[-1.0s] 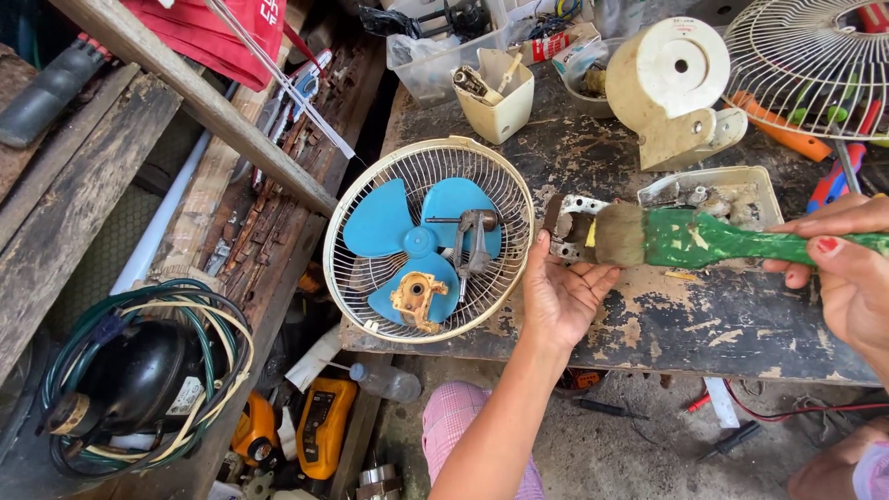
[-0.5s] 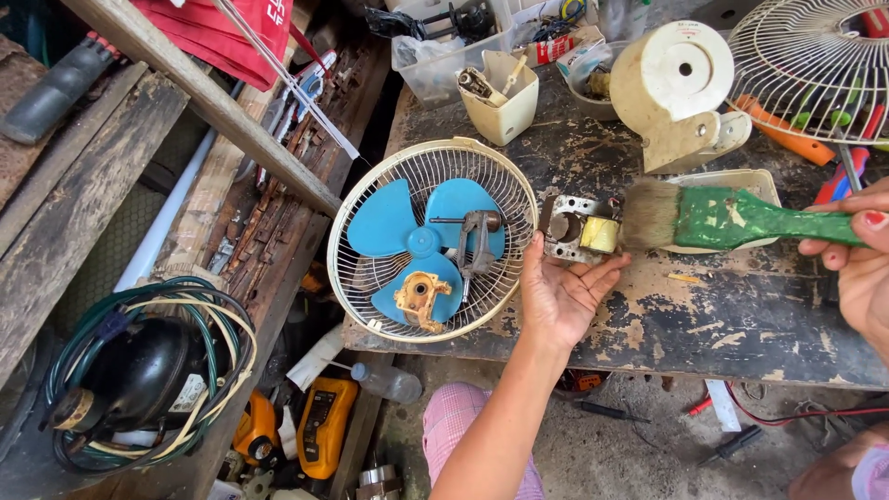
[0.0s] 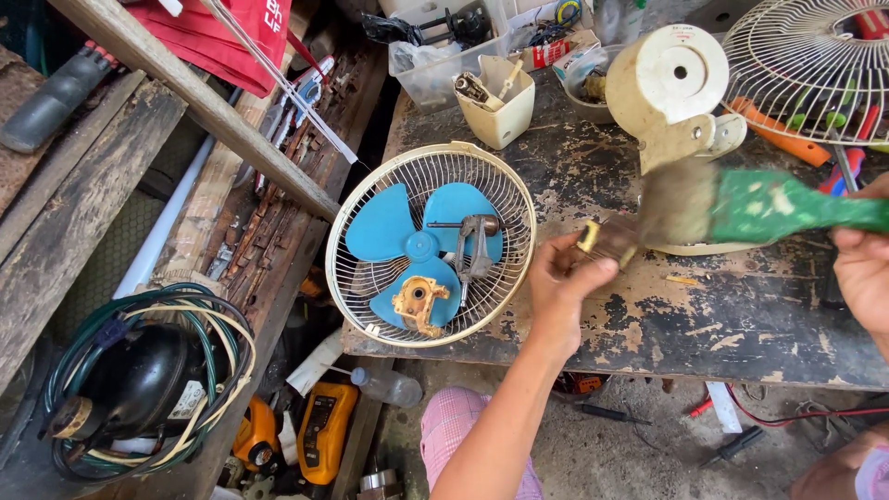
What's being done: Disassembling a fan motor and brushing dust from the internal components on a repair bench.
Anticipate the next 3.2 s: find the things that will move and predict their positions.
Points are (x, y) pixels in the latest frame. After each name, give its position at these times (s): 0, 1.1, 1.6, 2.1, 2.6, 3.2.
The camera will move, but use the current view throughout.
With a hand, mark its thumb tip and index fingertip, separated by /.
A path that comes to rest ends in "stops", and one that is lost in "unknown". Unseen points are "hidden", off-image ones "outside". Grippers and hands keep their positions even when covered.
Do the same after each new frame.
green-handled paintbrush: (781, 207) (721, 243) (714, 249) (710, 240) (717, 273) (728, 228)
small metal fan motor stator: (600, 246) (613, 278) stops
left hand: (609, 267)/(582, 241) (630, 317)/(583, 233) (631, 316)/(582, 234) (632, 314)/(577, 233) (631, 313)/(580, 236) (630, 312)/(610, 249)
right hand: outside/(879, 201) (782, 232)/(765, 238) (752, 252)/(747, 243) (771, 243)/(763, 242) (784, 262)/(768, 253) (779, 221)/(780, 222)

